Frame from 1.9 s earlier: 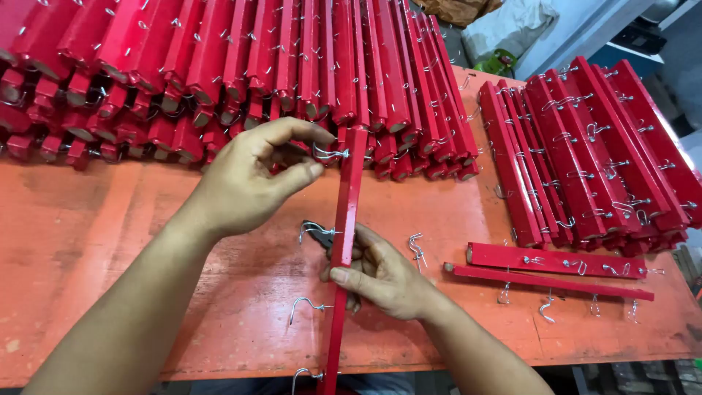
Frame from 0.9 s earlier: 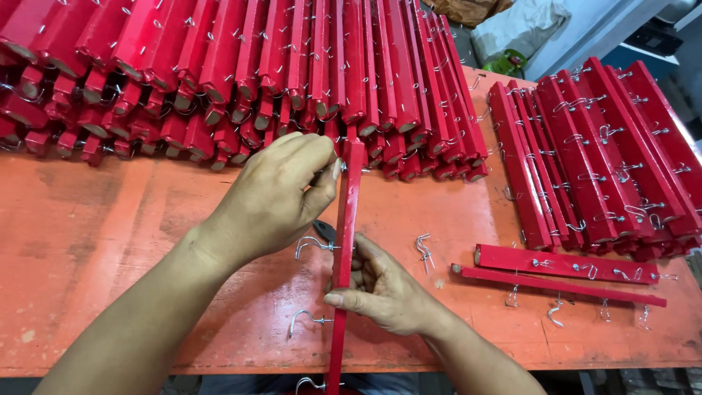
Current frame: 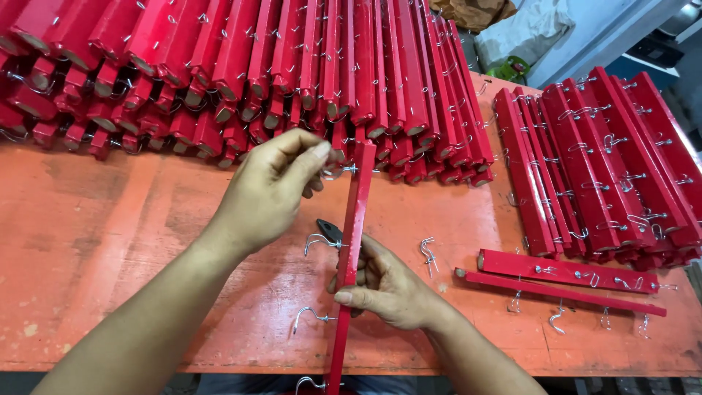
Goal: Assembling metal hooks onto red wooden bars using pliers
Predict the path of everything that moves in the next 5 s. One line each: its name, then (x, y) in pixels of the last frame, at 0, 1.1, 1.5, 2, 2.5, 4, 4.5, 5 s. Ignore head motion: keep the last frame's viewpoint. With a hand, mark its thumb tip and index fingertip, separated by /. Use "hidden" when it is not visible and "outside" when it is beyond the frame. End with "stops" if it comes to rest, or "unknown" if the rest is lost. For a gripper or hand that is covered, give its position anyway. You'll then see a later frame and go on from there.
red wooden bar with metal hooks: (344, 313) (336, 313) (331, 311) (326, 315) (324, 316) stops
pliers with dark teal and orange handles: (342, 241) (342, 241) (342, 241) (342, 241) (361, 260) (405, 211) (392, 219) (354, 238)
left hand: (323, 149)/(335, 160) (342, 128)/(372, 139) (341, 156)/(363, 144) (364, 194)/(371, 146) (357, 198)/(352, 167) (355, 201)/(353, 167) (346, 185)/(343, 161) (348, 180)/(340, 166)
right hand: (336, 295)/(329, 231) (374, 160)/(360, 186) (347, 210)/(336, 197) (337, 231)/(342, 213) (353, 221)/(338, 212) (418, 219)/(401, 230) (400, 195)/(404, 236) (358, 228)/(353, 262)

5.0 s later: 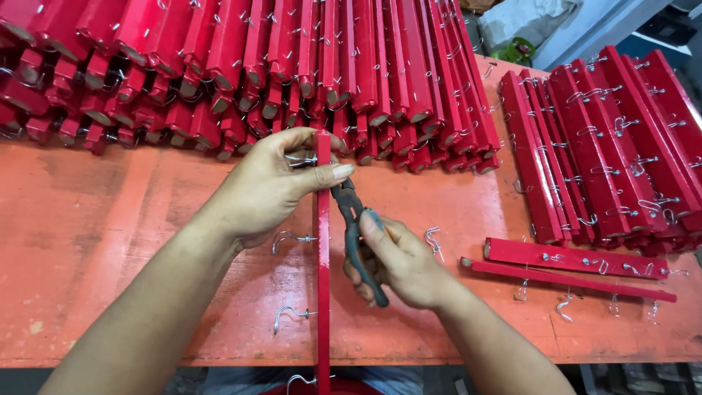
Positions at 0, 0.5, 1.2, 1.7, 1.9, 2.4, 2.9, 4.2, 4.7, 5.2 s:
red wooden bar with metal hooks: (324, 307) (344, 299) (346, 304) (339, 309) (337, 311) (323, 314) (330, 315) (343, 255) (386, 208) (379, 201)
pliers with dark teal and orange handles: (358, 230) (372, 244) (375, 248) (367, 248) (367, 248) (378, 246) (400, 273) (367, 264) (411, 218) (406, 212)
left hand: (350, 170)/(342, 155) (336, 191)/(307, 123) (331, 262)/(327, 196) (351, 279)/(355, 215) (351, 278)/(358, 223) (350, 266)/(334, 235) (355, 274)/(341, 242) (363, 164)/(354, 132) (346, 220)/(344, 212) (348, 230)/(336, 170)
right hand: (361, 219)/(357, 255) (343, 279)/(346, 249) (348, 285)/(347, 249) (337, 296)/(344, 256) (337, 301)/(339, 243) (375, 264)/(360, 253) (413, 285)/(409, 297) (340, 311)/(359, 297) (379, 254)/(377, 230) (373, 245)/(370, 217)

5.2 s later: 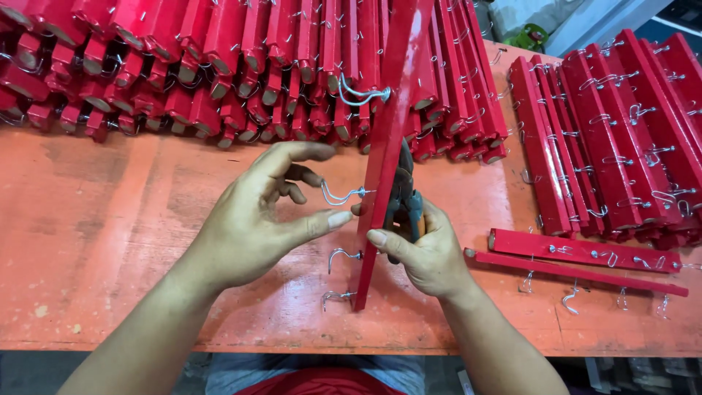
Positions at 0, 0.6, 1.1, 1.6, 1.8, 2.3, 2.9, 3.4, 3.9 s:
red wooden bar with metal hooks: (377, 189) (371, 211) (373, 219) (348, 201) (347, 195) (363, 197) (346, 184) (360, 181) (359, 198)
pliers with dark teal and orange handles: (405, 200) (404, 209) (404, 212) (419, 206) (433, 224) (435, 219) (387, 238) (403, 200) (428, 201)
left hand: (343, 216)/(331, 156) (379, 260)/(383, 180) (396, 247)/(391, 190) (374, 225)/(360, 187) (375, 220)/(361, 181) (388, 226)/(372, 190) (373, 203)/(358, 167) (373, 192)/(356, 174) (388, 212)/(361, 193)
right hand: (371, 233)/(369, 204) (369, 262)/(367, 208) (360, 269)/(365, 220) (419, 224)/(413, 234) (447, 246)/(416, 213) (445, 236)/(458, 249) (393, 227)/(394, 263) (374, 242)/(382, 187) (393, 267)/(395, 198)

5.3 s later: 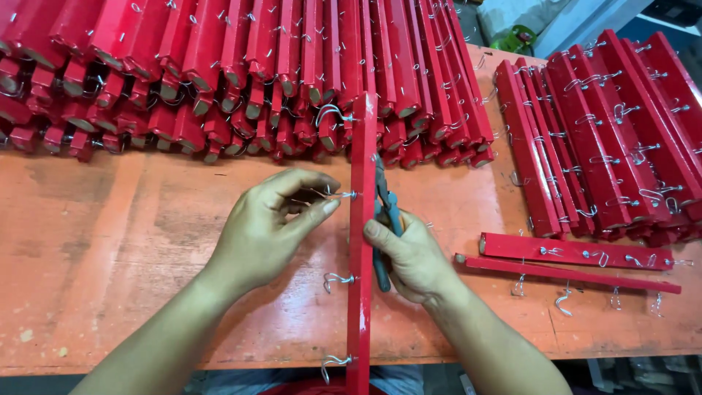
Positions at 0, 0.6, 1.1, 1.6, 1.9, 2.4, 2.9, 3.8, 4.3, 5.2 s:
red wooden bar with metal hooks: (360, 276) (343, 287) (336, 293) (333, 300) (338, 302) (336, 297) (314, 293) (341, 300) (336, 306) (331, 312)
pliers with dark teal and orange handles: (385, 219) (369, 229) (365, 231) (410, 247) (405, 251) (407, 249) (350, 279) (372, 235) (364, 239) (359, 242)
left hand: (334, 203)/(335, 189) (277, 141)/(329, 147) (329, 149)/(355, 160) (346, 178)/(348, 178) (358, 187)/(351, 182) (357, 185)/(350, 182) (322, 169)/(322, 163) (313, 160)/(316, 160) (309, 155)/(299, 146) (293, 70)/(340, 124)
right hand: (368, 226)/(365, 227) (344, 244)/(350, 246) (344, 251)/(348, 245) (415, 252)/(401, 263) (410, 258)/(403, 274) (401, 233)/(418, 268) (357, 257)/(341, 308) (353, 257)/(353, 226) (340, 270)/(343, 243) (336, 283)/(336, 250)

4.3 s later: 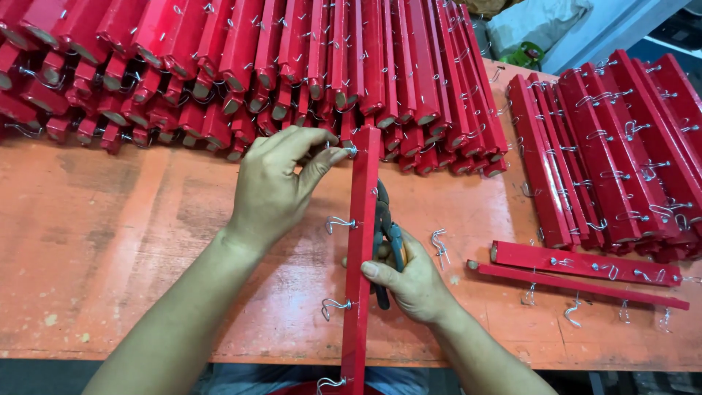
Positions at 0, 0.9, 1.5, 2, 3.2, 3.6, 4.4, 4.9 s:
red wooden bar with metal hooks: (356, 301) (354, 306) (352, 312) (355, 320) (358, 318) (354, 316) (337, 312) (348, 284)
pliers with dark teal and orange handles: (386, 237) (382, 240) (378, 246) (435, 213) (435, 185) (429, 186) (359, 230) (372, 247)
left hand: (344, 153)/(333, 144) (343, 71)/(376, 125) (360, 82)/(365, 135) (375, 126)/(371, 148) (384, 133)/(374, 149) (378, 134)/(367, 150) (325, 113)/(340, 138) (306, 93)/(332, 96)
right hand: (362, 266)/(364, 241) (360, 278)/(358, 247) (355, 286)/(358, 260) (436, 216)/(414, 221) (438, 186)/(433, 208) (425, 188)/(440, 211) (361, 219)/(342, 240) (349, 275)/(355, 268)

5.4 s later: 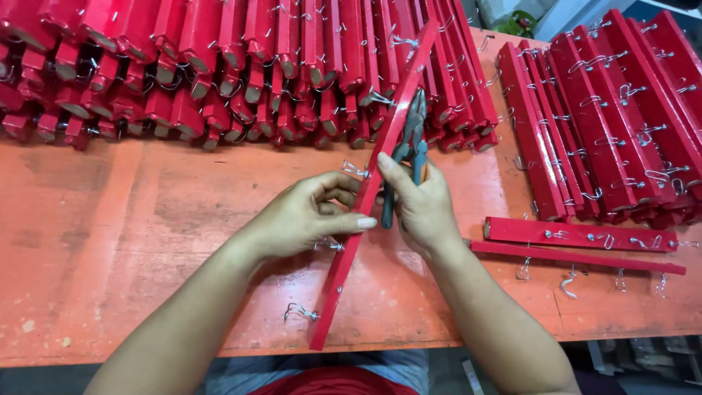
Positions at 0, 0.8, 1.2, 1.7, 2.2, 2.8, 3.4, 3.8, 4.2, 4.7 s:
red wooden bar with metal hooks: (371, 181) (325, 162) (327, 174) (367, 230) (347, 261) (345, 277) (338, 278) stops
pliers with dark teal and orange handles: (407, 154) (349, 205) (352, 203) (374, 227) stops
left hand: (373, 224)/(371, 190) (349, 203)/(340, 159) (347, 212)/(346, 166) (395, 259)/(398, 229) (345, 214)/(355, 202) (345, 172)/(332, 196) (349, 179)/(337, 202) (355, 181)/(341, 205) (352, 179)/(339, 203) (348, 180)/(337, 205)
right hand: (380, 159)/(389, 159) (339, 221)/(344, 188) (346, 220)/(348, 197) (389, 178)/(382, 181) (358, 205)/(355, 208) (377, 162)/(364, 174) (378, 173)/(371, 182) (377, 173)/(372, 194) (374, 172)/(372, 196) (371, 179)/(367, 186)

